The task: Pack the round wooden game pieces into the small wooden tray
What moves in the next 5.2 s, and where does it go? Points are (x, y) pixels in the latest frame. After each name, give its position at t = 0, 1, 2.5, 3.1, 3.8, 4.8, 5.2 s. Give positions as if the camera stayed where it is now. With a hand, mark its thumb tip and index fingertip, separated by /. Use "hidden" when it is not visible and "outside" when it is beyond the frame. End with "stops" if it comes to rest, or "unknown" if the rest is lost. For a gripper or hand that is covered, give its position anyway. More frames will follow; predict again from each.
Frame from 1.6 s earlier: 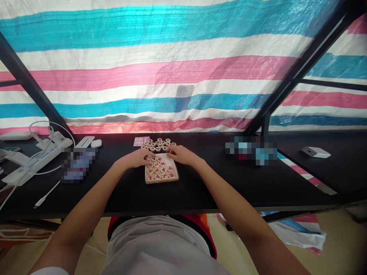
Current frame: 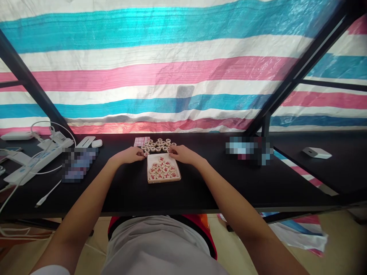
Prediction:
round wooden game piece: (162, 160) (162, 160) (160, 159) (158, 157) (147, 152) (145, 154) hidden
left hand: (144, 159)/(142, 160) (146, 156)/(154, 154) (157, 160)/(163, 158) (157, 159)/(162, 157) (151, 154)/(152, 150) (146, 155)/(150, 155) (148, 152)/(153, 152)

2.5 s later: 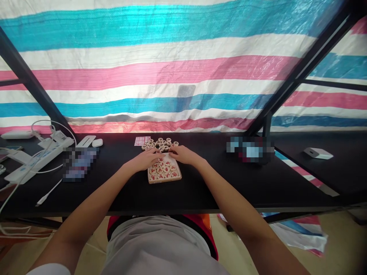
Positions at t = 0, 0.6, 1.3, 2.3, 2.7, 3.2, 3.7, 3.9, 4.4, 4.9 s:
round wooden game piece: (161, 159) (159, 156) (147, 151) (145, 154) hidden hidden hidden hidden hidden hidden
round wooden game piece: (155, 165) (155, 165) (155, 165) (155, 165) (155, 165) (155, 165) (154, 163) (153, 160) (142, 151) (144, 154)
left hand: (158, 160)/(164, 157) (157, 158)/(162, 157) (152, 153)/(153, 150) (147, 154)/(151, 155) (149, 151)/(153, 151) (158, 165)/(160, 161) (159, 165)/(157, 163) (157, 166)/(156, 162) (145, 155)/(145, 154) (144, 156)/(146, 154)

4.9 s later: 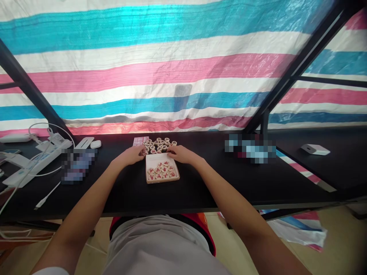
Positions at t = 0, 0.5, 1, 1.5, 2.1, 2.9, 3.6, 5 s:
round wooden game piece: (160, 164) (160, 164) (159, 164) (158, 164) (157, 160) (141, 152) hidden hidden
left hand: (143, 156)/(145, 155) (148, 152)/(151, 154) (161, 167)/(160, 165) (162, 168)/(159, 164) (159, 162)/(159, 161) (145, 153)/(140, 155) (145, 153)/(148, 154) (156, 162)/(159, 159)

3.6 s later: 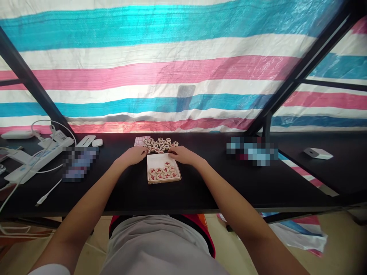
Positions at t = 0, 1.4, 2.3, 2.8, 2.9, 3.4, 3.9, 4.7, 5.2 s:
round wooden game piece: (167, 164) (167, 164) (162, 161) (159, 160) (155, 154) (146, 152) hidden hidden hidden
left hand: (147, 152)/(149, 153) (158, 161)/(161, 158) (162, 162)/(161, 165) (161, 162)/(160, 162) (158, 155)/(158, 156) (151, 152)/(151, 153) (156, 153)/(153, 157) (156, 154)/(153, 154) (161, 169)/(158, 166)
right hand: (170, 154)/(169, 155) (171, 154)/(165, 149) (171, 154)/(166, 150) (171, 154)/(166, 150) (171, 155)/(166, 149) (172, 155)/(165, 148) (172, 155)/(166, 152) stops

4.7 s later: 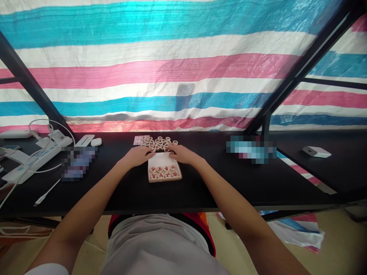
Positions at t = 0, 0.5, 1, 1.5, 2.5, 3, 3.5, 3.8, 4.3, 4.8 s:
round wooden game piece: (153, 170) (154, 169) (154, 163) (153, 160) (141, 151) hidden hidden hidden hidden hidden
round wooden game piece: (159, 169) (159, 169) (159, 169) (159, 169) (159, 169) (161, 167) (158, 163) (144, 151) stops
left hand: (155, 153)/(153, 153) (160, 169)/(157, 166) (158, 167)/(158, 165) (157, 163)/(158, 161) (143, 153)/(144, 151) (164, 172)/(165, 171) (160, 167)/(163, 165) (149, 154)/(149, 152) (147, 157)/(145, 157) (146, 154)/(146, 155)

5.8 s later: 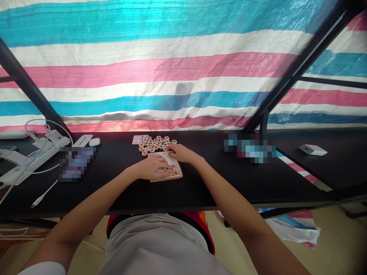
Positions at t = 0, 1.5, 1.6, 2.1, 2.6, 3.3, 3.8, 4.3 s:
round wooden game piece: (167, 167) (143, 150) (143, 153) (144, 155) (145, 155) hidden hidden hidden
left hand: (170, 175)/(174, 171) (147, 153)/(142, 152) (146, 156)/(141, 155) (146, 161)/(145, 159) (147, 159)/(147, 159) (151, 152)/(145, 158) stops

